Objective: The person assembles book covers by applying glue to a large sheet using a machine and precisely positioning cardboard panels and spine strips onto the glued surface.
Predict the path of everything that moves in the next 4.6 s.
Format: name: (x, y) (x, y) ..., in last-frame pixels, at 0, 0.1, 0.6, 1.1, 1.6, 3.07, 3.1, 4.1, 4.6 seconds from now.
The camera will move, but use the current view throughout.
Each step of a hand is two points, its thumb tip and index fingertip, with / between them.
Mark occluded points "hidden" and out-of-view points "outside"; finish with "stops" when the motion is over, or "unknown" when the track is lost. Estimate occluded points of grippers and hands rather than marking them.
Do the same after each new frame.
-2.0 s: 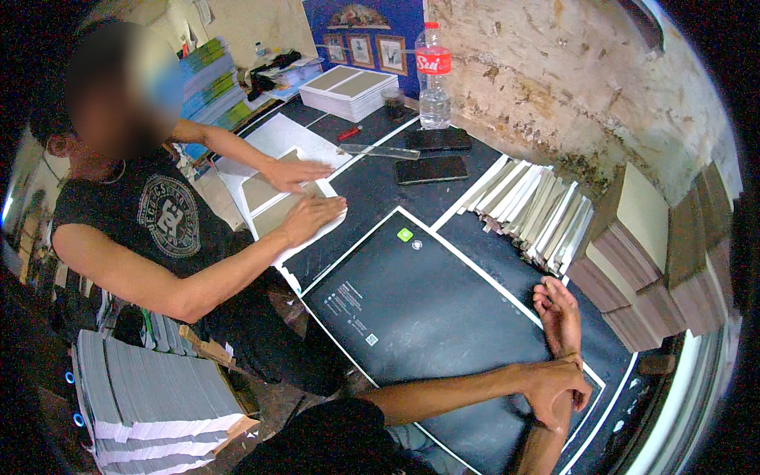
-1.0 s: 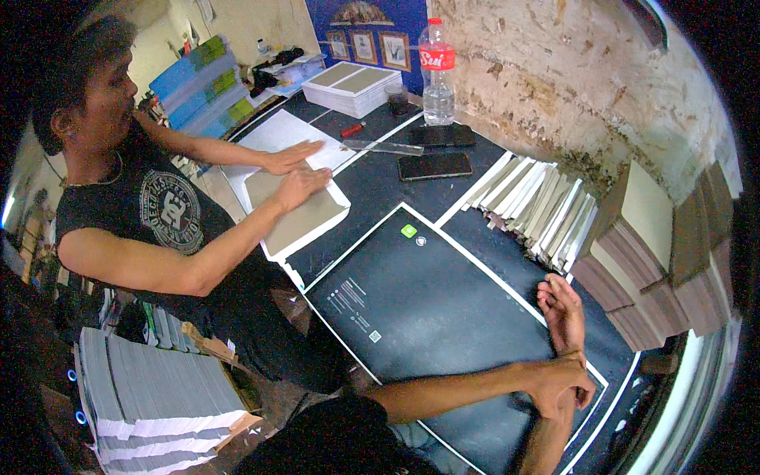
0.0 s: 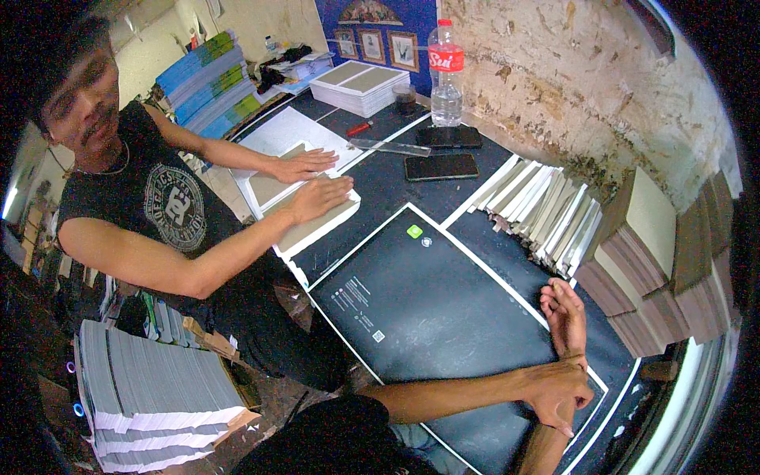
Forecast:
left hand: (562, 437)/(573, 406) (562, 437)/(573, 406) (558, 439)/(571, 410) (581, 380)/(599, 361) (568, 295)/(563, 278) (588, 345)/(575, 362) (587, 340)/(572, 356) (572, 337)/(565, 341) (572, 341)/(566, 346)
right hand: (560, 287)/(550, 280) (560, 286)/(552, 281) (559, 288)/(550, 281) (561, 286)/(553, 280) (608, 289)/(621, 261) (557, 418)/(584, 382) (554, 427)/(583, 392) outside outside

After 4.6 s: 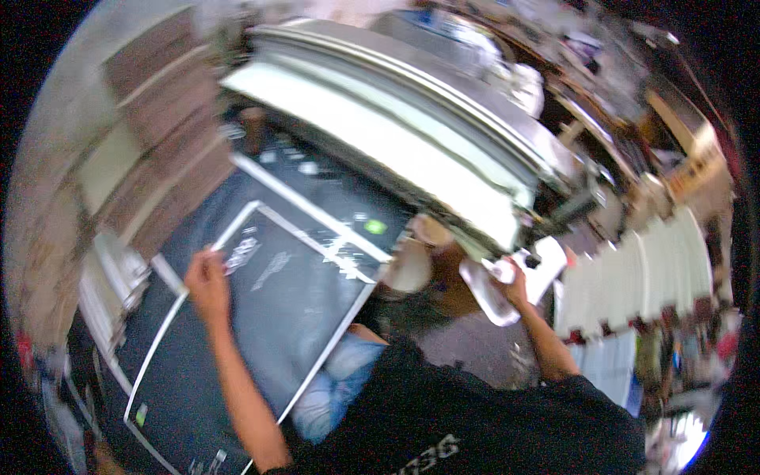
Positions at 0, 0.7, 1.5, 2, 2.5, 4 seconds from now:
white printed cover sheet with Shell logo: (531, 273) (531, 273) (531, 273) (531, 273) (531, 273) (275, 284)
left hand: (212, 251)/(219, 255) (235, 233)/(236, 245) (242, 231)/(243, 238) (233, 239)/(233, 250) (243, 234)/(243, 244) (134, 280)/(185, 259)
right hand: (490, 281)/(505, 262) (500, 236)/(506, 233) (554, 222)/(554, 226) (576, 212)/(575, 209) (610, 208)/(611, 210) (390, 34)/(420, 29)

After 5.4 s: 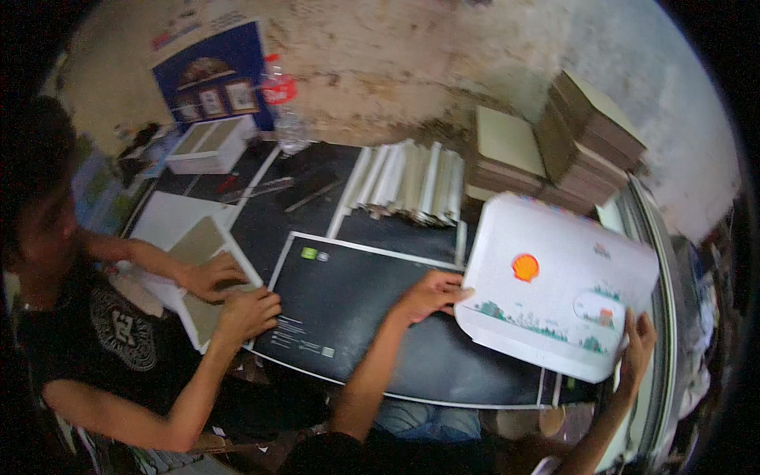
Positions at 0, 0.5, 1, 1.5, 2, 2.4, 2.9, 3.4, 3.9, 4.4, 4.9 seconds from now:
white printed cover sheet with Shell logo: (556, 289) (559, 273) (632, 279) (646, 321) (642, 316) (639, 317) (634, 313) (602, 304) (602, 306) (432, 318) (441, 316)
left hand: (468, 293)/(473, 287) (474, 291)/(474, 285) (594, 268)/(590, 271) (567, 299)/(568, 285) (579, 316)/(593, 292) (586, 319)/(600, 302) (593, 319)/(603, 316) (567, 294)/(581, 294) (512, 266)/(523, 247) (366, 262)/(374, 242) (367, 324)/(382, 295)
right hand: (630, 311)/(628, 311) (645, 311)/(642, 308) (622, 267)/(632, 262) (627, 307)/(647, 301) (622, 305)/(637, 301) (622, 309)/(633, 302) (622, 308)/(631, 300) (622, 302)/(626, 285) (615, 400)/(633, 388) (504, 290)/(506, 271) (434, 353)/(419, 321)

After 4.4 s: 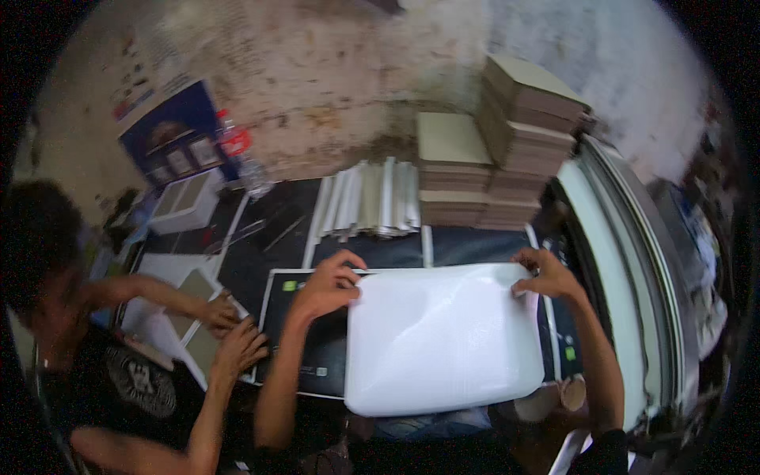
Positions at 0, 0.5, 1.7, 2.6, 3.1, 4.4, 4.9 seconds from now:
left hand: (356, 294)/(361, 270) (372, 362)/(384, 327) (474, 363)/(492, 329) (485, 377)/(499, 349) (475, 350)/(486, 303) (382, 367)/(372, 324) (399, 360)/(394, 320)
right hand: (517, 291)/(514, 269) (456, 379)/(431, 348) (501, 415)/(507, 397) (533, 388)/(542, 375) (508, 310)/(514, 278) (390, 305)/(378, 279) (468, 174)/(469, 131)

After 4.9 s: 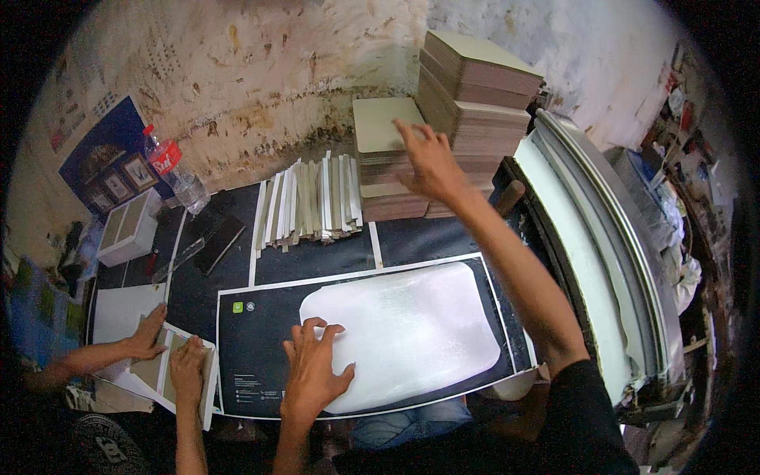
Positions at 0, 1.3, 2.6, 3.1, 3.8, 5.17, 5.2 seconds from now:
grey-brown cardboard panel: (387, 125) (350, 340) (352, 344) stops
left hand: (351, 370)/(339, 331) (348, 376)/(307, 352) (356, 387)/(310, 353) (368, 363)/(324, 322) (381, 335)/(364, 303) stops
right hand: (402, 166)/(400, 121) (398, 368)/(403, 359) (397, 367)/(403, 362) (398, 368)/(403, 362) (399, 365)/(404, 360) (401, 378)/(389, 313) (400, 379)/(389, 315)

